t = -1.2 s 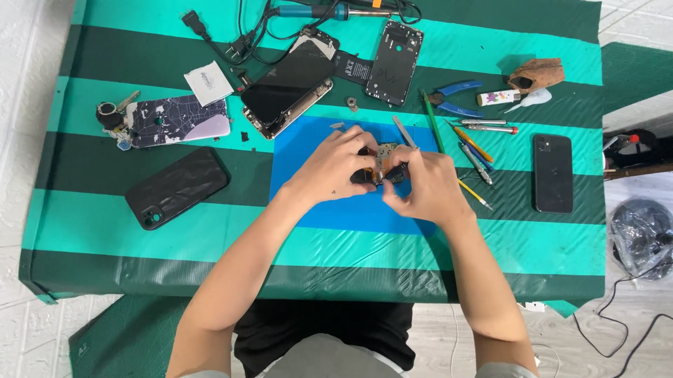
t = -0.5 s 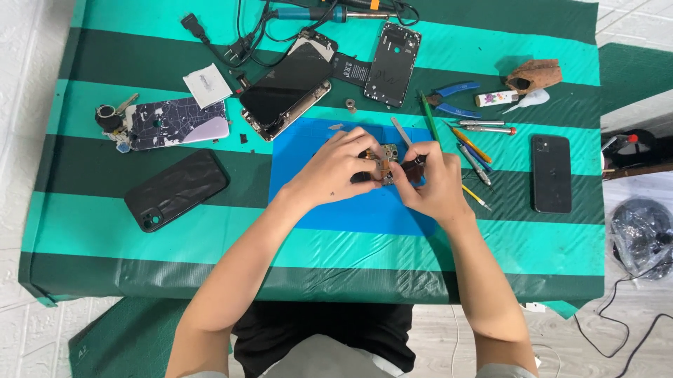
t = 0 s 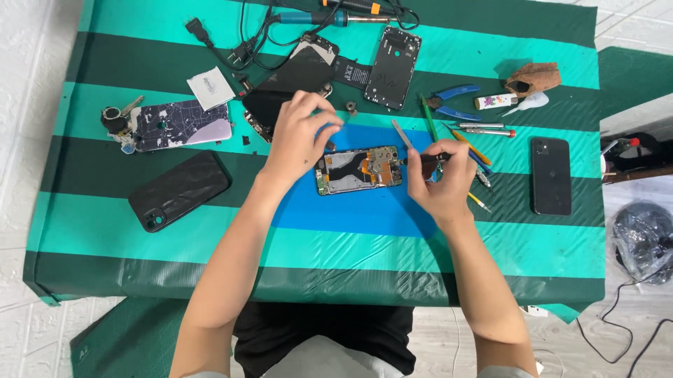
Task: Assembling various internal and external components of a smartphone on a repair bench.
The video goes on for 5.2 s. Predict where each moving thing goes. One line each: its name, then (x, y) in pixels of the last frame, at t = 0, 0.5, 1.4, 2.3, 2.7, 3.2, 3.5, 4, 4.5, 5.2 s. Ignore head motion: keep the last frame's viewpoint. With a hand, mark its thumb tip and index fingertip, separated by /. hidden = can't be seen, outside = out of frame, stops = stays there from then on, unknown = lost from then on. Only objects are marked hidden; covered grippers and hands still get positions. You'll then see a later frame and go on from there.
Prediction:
black and silver precision screwdriver: (429, 159) (429, 158) (419, 146) (432, 143) (448, 137) (447, 137) (445, 137) (424, 145) stops
small silver metal bracket: hidden hidden (381, 176) (383, 188) (363, 161) (337, 126) stops
left hand: (338, 124)/(338, 127) (344, 132)/(345, 136) (377, 187)/(367, 170) (379, 185)/(376, 180) (378, 186)/(382, 192) (333, 118)/(339, 115) (336, 128)/(335, 121) (360, 145)/(360, 149) (373, 177)/(365, 173) (374, 179)/(363, 182)
right hand: (416, 148)/(430, 154) (413, 146)/(427, 151) (406, 140)/(415, 137) (424, 135)/(434, 124) (451, 126)/(463, 118) (446, 127)/(459, 119) (442, 129)/(454, 121) (411, 139)/(421, 132) stops

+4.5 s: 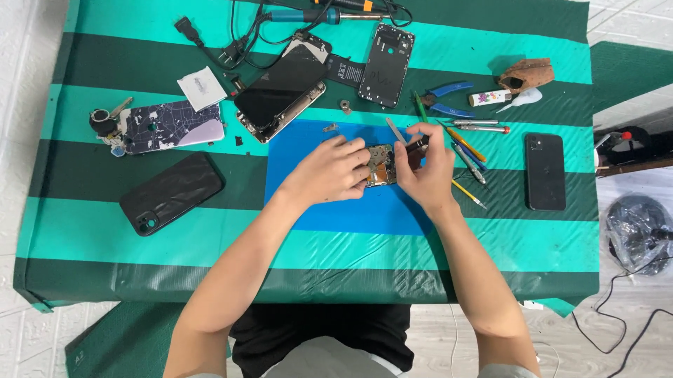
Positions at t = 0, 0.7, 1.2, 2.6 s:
left hand: (367, 177)/(360, 174) (369, 180)/(357, 183) (370, 180)/(358, 184) (349, 181)/(368, 150)

